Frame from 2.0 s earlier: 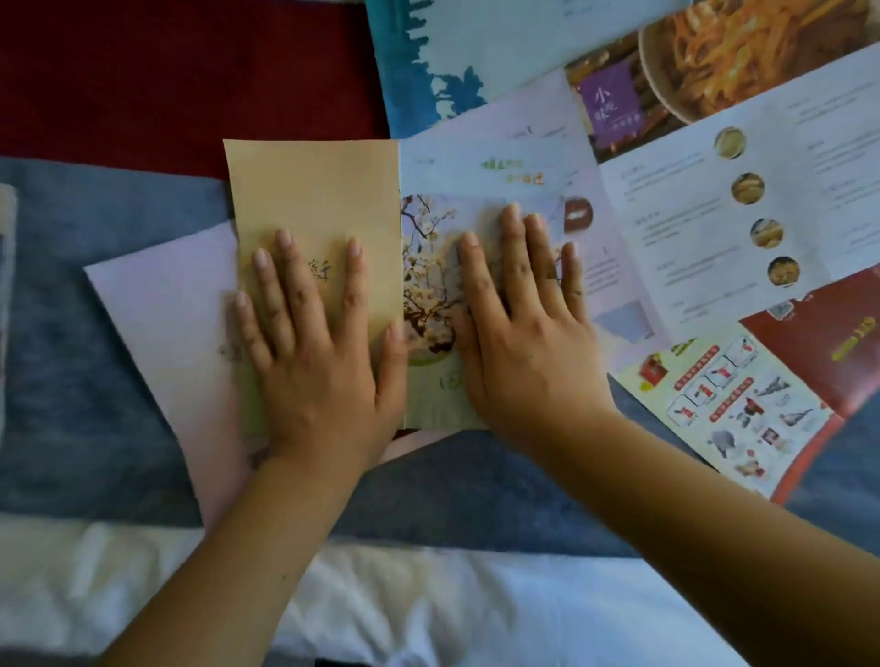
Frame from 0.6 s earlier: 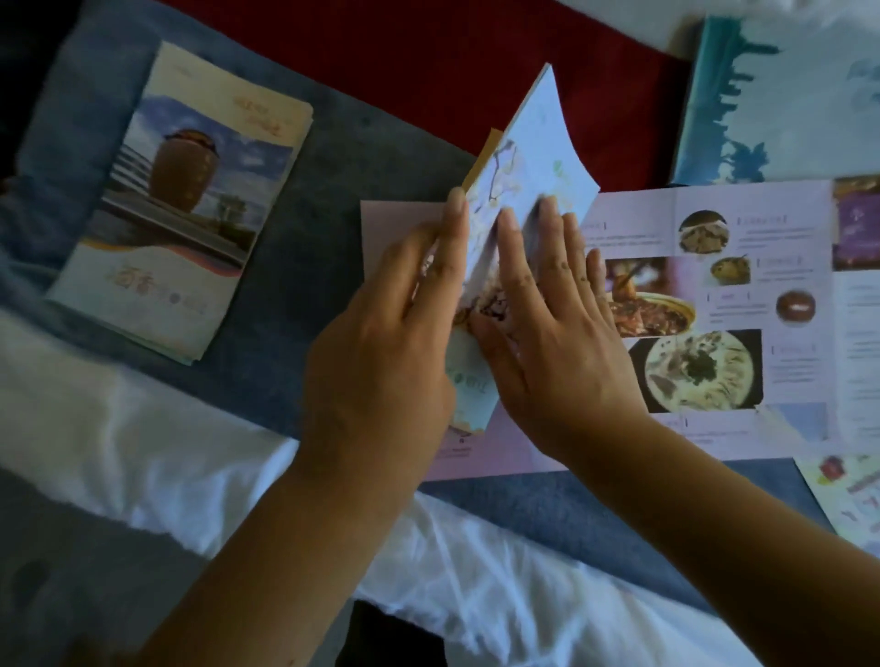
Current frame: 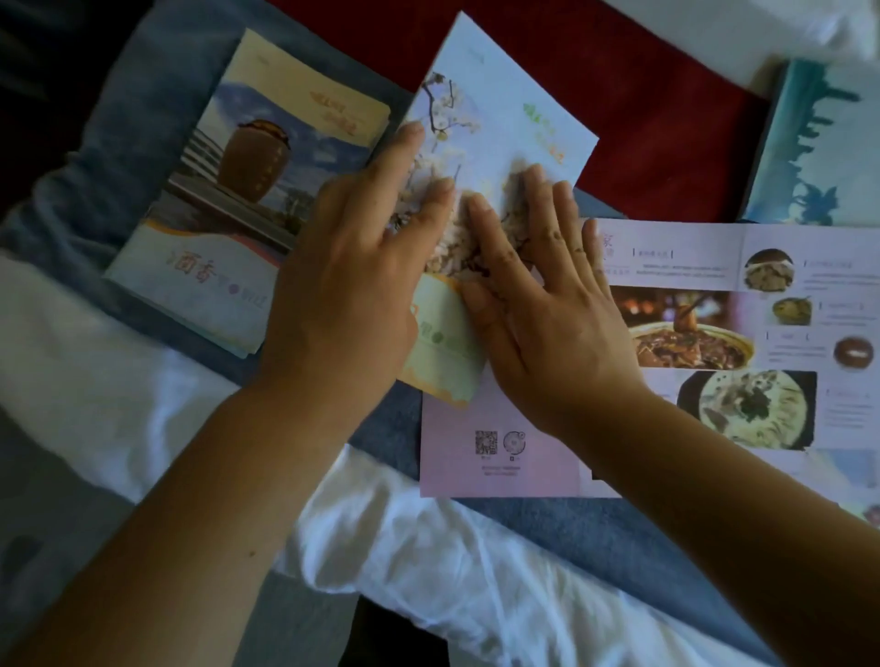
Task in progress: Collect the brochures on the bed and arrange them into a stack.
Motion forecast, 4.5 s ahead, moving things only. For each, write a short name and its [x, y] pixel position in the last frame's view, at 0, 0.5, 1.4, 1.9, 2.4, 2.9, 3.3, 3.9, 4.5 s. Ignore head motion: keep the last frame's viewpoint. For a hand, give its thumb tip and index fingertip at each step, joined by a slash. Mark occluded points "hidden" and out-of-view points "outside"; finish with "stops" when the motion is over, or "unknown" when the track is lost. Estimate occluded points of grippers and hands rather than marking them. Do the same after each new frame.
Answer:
blossom-cover brochure: [461, 220] [429, 233] [264, 199] [264, 201] [270, 201] [272, 198] [261, 200] stops
pink food brochure with crab cover: [729, 351] [729, 351] [729, 351] [729, 351] [729, 351] [729, 351] [729, 351] [673, 340] [650, 391]
left hand: [375, 254]/[427, 175] [425, 322]/[405, 230] [289, 350]/[265, 236] [277, 332]/[258, 225] [280, 295]/[271, 247] [286, 303]/[271, 222] [372, 330]/[385, 240] [722, 387]/[696, 304] [713, 381]/[709, 303]
right hand: [477, 281]/[489, 195] [443, 283]/[451, 218] [292, 244]/[292, 178] [279, 226]/[276, 167] [277, 220]/[279, 154] [276, 228]/[268, 151] [456, 247]/[424, 167] [835, 381]/[878, 315] [810, 427]/[866, 380]

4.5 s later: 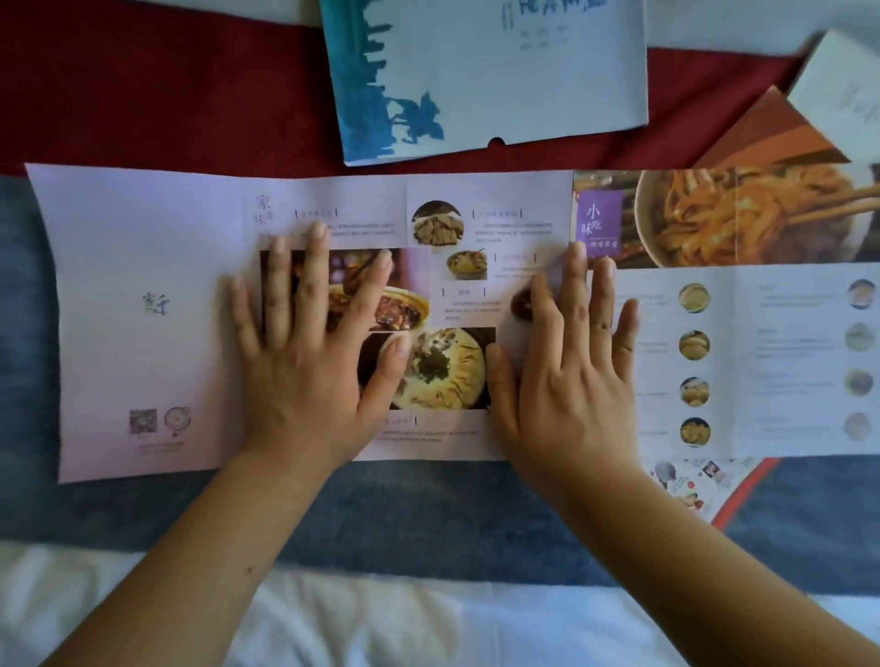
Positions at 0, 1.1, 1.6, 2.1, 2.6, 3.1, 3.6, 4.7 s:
pink food brochure with crab cover: [550, 314] [514, 304] [524, 300] [534, 296] [545, 299] [594, 299] [574, 322] [478, 328]
left hand: [398, 332]/[372, 255] [163, 343]/[78, 263] [265, 379]/[161, 251] [322, 365]/[301, 260] [381, 371]/[365, 263] [450, 362]/[429, 260] [433, 343]/[398, 267] [281, 374]/[198, 266]
right hand: [506, 339]/[552, 270] [312, 330]/[347, 244] [381, 342]/[392, 267] [487, 319]/[509, 237] [490, 319]/[513, 237] [506, 312]/[515, 235] [559, 326]/[589, 250] [397, 336]/[407, 254]

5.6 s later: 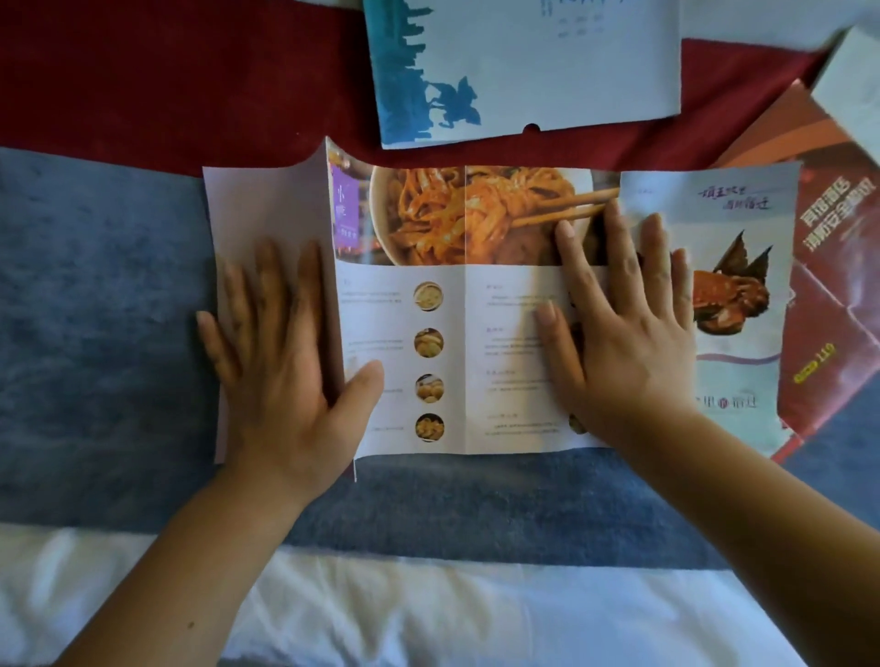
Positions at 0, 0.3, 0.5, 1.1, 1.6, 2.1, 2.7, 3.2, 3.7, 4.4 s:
pink food brochure with crab cover: [495, 309] [557, 306] [570, 309] [657, 306] [687, 316] [690, 308] [678, 312] [510, 309] [362, 316] [185, 313]
left hand: [376, 361]/[302, 243] [447, 367]/[382, 234] [449, 362]/[386, 235] [577, 375]/[529, 243] [616, 367]/[568, 247] [625, 344]/[559, 253] [614, 338]/[560, 248] [483, 330]/[425, 243] [401, 341]/[316, 256] [247, 334]/[267, 294]
right hand: [547, 302]/[579, 221] [549, 305]/[587, 217] [584, 324]/[639, 228] [588, 329]/[657, 238] [681, 328]/[729, 259] [680, 327]/[731, 260] [682, 326]/[724, 256] [548, 329]/[566, 246] [447, 320]/[469, 244] [315, 324]/[325, 236]

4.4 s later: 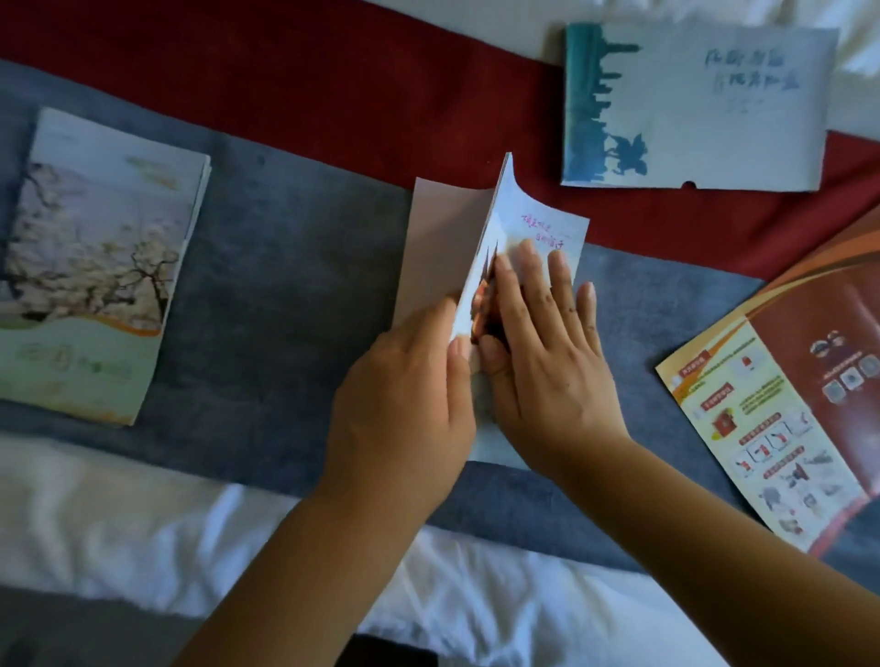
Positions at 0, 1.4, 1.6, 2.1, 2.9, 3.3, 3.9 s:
pink food brochure with crab cover: [488, 309] [350, 275] [322, 268] [131, 254] [159, 255] [146, 260] [118, 265]
left hand: [464, 332]/[461, 298] [379, 393]/[310, 314] [342, 391]/[268, 305] [145, 389]/[88, 298] [137, 350]/[102, 282] [144, 347]/[111, 284] [595, 376]/[577, 303]
right hand: [492, 330]/[511, 254] [358, 293]/[353, 238] [315, 292]/[312, 231] [134, 284]/[103, 219] [130, 266]/[128, 205] [123, 271]/[104, 200] [688, 255]/[713, 181]

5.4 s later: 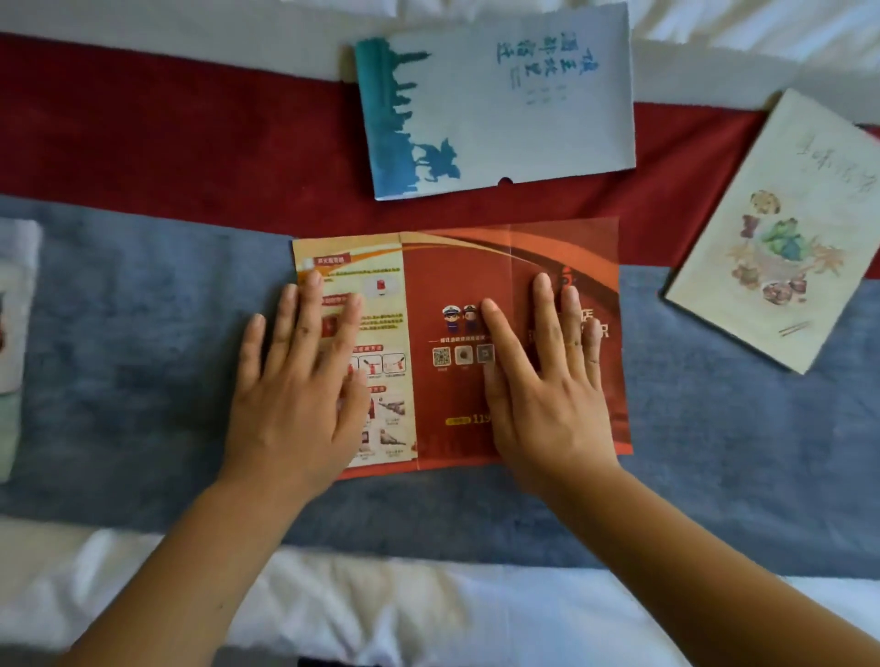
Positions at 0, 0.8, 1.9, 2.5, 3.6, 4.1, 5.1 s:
red fire safety brochure: [465, 348] [448, 337] [289, 314] [331, 313] [262, 313] [128, 299] outside
left hand: [361, 369]/[347, 292] [357, 385]/[327, 309] [162, 391]/[95, 293] [259, 388]/[193, 318] [209, 369]/[182, 300] [83, 383]/outside [44, 442]/outside
right hand: [495, 360]/[499, 296] [398, 375]/[402, 305] [269, 359]/[252, 290] [318, 343]/[311, 253] [252, 324]/[257, 241] [179, 364]/[170, 294] [47, 383]/[26, 313]

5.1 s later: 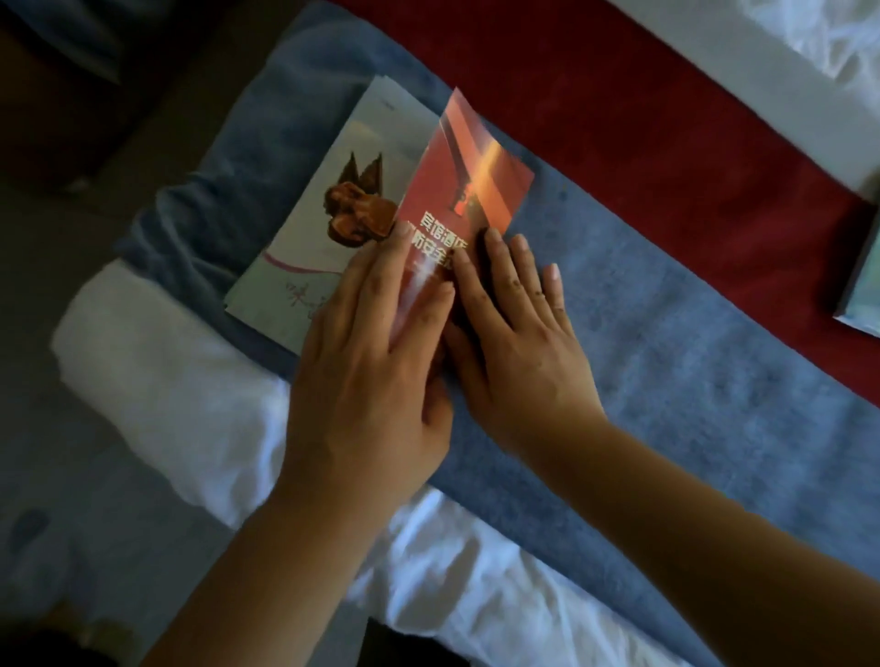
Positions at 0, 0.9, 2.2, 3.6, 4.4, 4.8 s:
red fire safety brochure: [451, 227] [374, 226] hidden [389, 242] stops
white and teal brochure sleeve: [863, 282] [863, 282] [863, 282] [703, 355] [681, 325] [675, 318]
left hand: [429, 377]/[435, 280] [359, 338]/[345, 261] outside [803, 481]/[780, 337] [782, 468]/[689, 364] [779, 467]/[678, 365]
right hand: [454, 321]/[470, 247] [368, 241]/[369, 156] outside [836, 477]/[879, 389] [829, 457]/outside [785, 436]/outside

